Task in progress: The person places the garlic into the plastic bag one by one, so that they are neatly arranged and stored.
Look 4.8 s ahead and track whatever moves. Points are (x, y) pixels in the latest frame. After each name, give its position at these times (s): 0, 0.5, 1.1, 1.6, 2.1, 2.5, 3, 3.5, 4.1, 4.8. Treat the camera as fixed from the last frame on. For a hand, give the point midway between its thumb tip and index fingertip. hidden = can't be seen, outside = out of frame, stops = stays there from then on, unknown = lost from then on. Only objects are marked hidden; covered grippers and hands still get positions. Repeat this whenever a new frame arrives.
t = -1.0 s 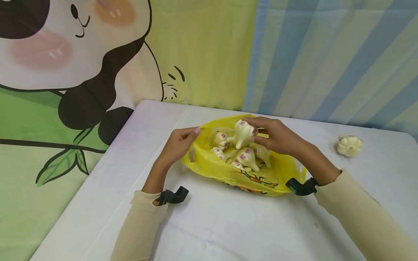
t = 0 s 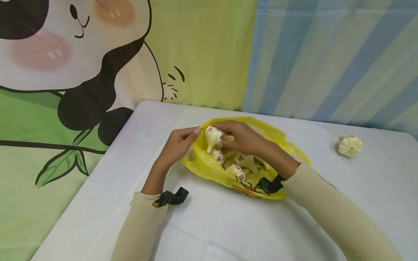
white garlic bulb with purple marks: (214, 136) (210, 141) (207, 143) stops
right hand: (212, 135) (207, 141) (205, 144) (209, 140) (226, 131) (250, 121) (272, 119) (303, 125) (340, 126) (348, 135)

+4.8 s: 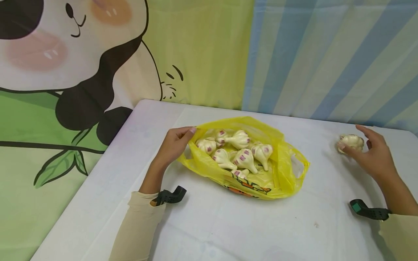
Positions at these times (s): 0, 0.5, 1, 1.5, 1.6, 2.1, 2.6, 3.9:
white garlic bulb with purple marks: (350, 144) (344, 144) (341, 140) (325, 133) (321, 131) (298, 127) (271, 129) (230, 149)
right hand: (349, 135) (343, 139) (341, 135) (326, 130) (323, 128) (302, 126) (272, 128) (224, 148)

